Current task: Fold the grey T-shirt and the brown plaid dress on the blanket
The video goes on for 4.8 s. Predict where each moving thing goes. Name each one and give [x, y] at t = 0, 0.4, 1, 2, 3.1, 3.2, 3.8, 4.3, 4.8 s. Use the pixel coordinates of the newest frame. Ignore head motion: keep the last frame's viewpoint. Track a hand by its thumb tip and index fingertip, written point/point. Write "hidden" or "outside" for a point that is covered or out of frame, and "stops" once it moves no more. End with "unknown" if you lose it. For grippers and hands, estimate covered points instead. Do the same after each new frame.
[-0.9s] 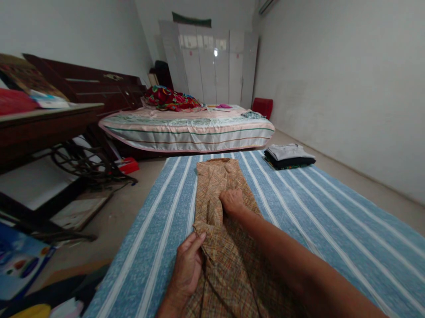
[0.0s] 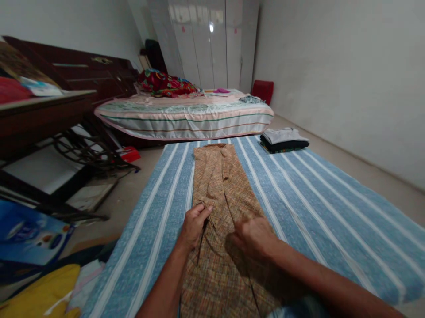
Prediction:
brown plaid dress: [222, 216] [225, 225] [228, 225] [230, 225] [233, 226] [232, 226] [231, 226] [231, 204] [234, 219]
left hand: [214, 208]/[205, 218] [219, 209]/[211, 217] [219, 209]/[210, 216] [220, 209]/[209, 218] [220, 210]/[210, 219] [220, 211]/[210, 219] [222, 210]/[215, 220] [239, 225]/[242, 229] [223, 220]/[225, 218]

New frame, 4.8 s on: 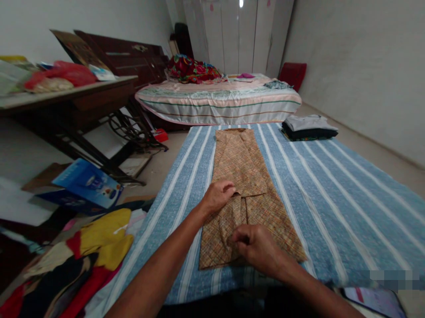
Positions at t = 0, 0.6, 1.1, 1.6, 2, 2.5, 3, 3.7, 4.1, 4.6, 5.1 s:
brown plaid dress: [244, 187] [243, 189] [241, 185] [243, 188] [243, 190] [243, 191] [243, 191] [245, 191] [244, 185] [238, 173] [238, 172]
left hand: [235, 187]/[237, 187] [229, 224]/[233, 216] [235, 229]/[235, 212] [238, 241]/[237, 219] [232, 262]/[237, 239] [220, 277]/[236, 258] [224, 277]/[241, 258] [228, 248]/[231, 252] [227, 227]/[225, 234] [221, 187]/[221, 185] [227, 190]/[229, 184]
right hand: [242, 246]/[234, 249] [248, 250]/[247, 255] [240, 208]/[241, 215] [244, 219]/[250, 226] [264, 255]/[259, 254] [268, 266]/[255, 259] [256, 261]/[246, 251] [256, 262]/[252, 255] [259, 230]/[264, 233] [245, 189]/[248, 185] [244, 188]/[248, 185]

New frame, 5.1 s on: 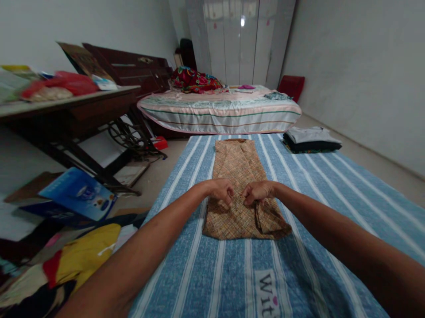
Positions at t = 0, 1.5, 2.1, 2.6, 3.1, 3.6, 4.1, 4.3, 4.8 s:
brown plaid dress: [240, 188] [245, 188] [243, 187] [238, 183] [235, 183] [232, 174] stops
left hand: [228, 208]/[230, 201] [244, 206]/[234, 203] [244, 206]/[235, 204] [245, 211]/[243, 212] [238, 210]/[235, 211] [209, 177]/[208, 178] [215, 145]/[213, 145] stops
right hand: [246, 207]/[251, 203] [278, 205]/[281, 212] [255, 207]/[254, 195] [242, 209]/[249, 208] [243, 205]/[248, 211] [240, 165]/[245, 169] [228, 144]/[230, 145] stops

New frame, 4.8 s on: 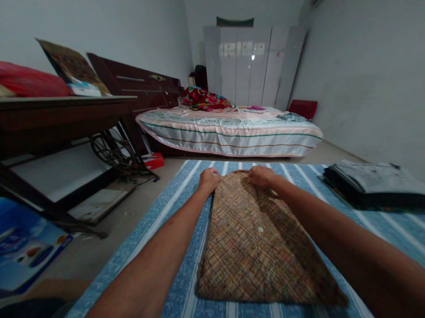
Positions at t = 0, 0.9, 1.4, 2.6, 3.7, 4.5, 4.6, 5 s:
left hand: [221, 179]/[220, 173] [263, 204]/[252, 189] [261, 204]/[252, 191] [258, 203]/[251, 193] [253, 211]/[253, 204] [253, 207]/[257, 192] [254, 205]/[256, 194] [242, 196]/[246, 198]
right hand: [250, 179]/[252, 181] [255, 181]/[250, 177] [257, 187]/[266, 195] [267, 197]/[269, 201] [261, 214]/[250, 206] [268, 206]/[259, 198] [265, 204]/[259, 194] [265, 209]/[265, 214]

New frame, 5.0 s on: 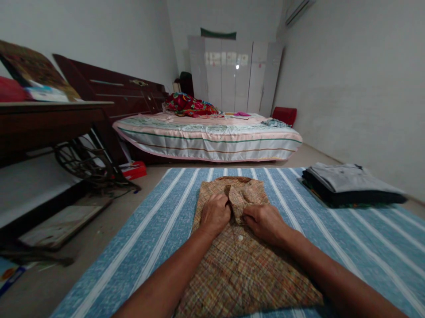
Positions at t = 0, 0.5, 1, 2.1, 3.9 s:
left hand: [225, 205]/[230, 207] [232, 195]/[232, 197] [218, 210]/[220, 212] [222, 211]/[226, 214] unknown
right hand: [248, 217]/[248, 222] [247, 225]/[247, 229] [264, 229]/[262, 234] [259, 202]/[267, 214] [234, 191]/[236, 197]

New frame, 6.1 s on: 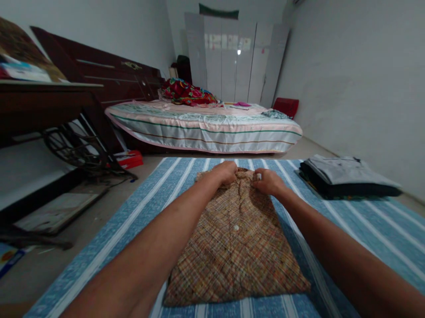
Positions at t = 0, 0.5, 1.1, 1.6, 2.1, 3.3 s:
left hand: [232, 183]/[236, 181] [231, 179]/[235, 179] [230, 180]/[235, 179] [232, 182]/[235, 179] [222, 191]/[221, 185] [197, 256]/[189, 261]
right hand: [254, 184]/[254, 176] [252, 184]/[261, 188] [258, 187]/[261, 191] [256, 187]/[254, 183] [244, 194]/[242, 188] [257, 263]/[243, 247]

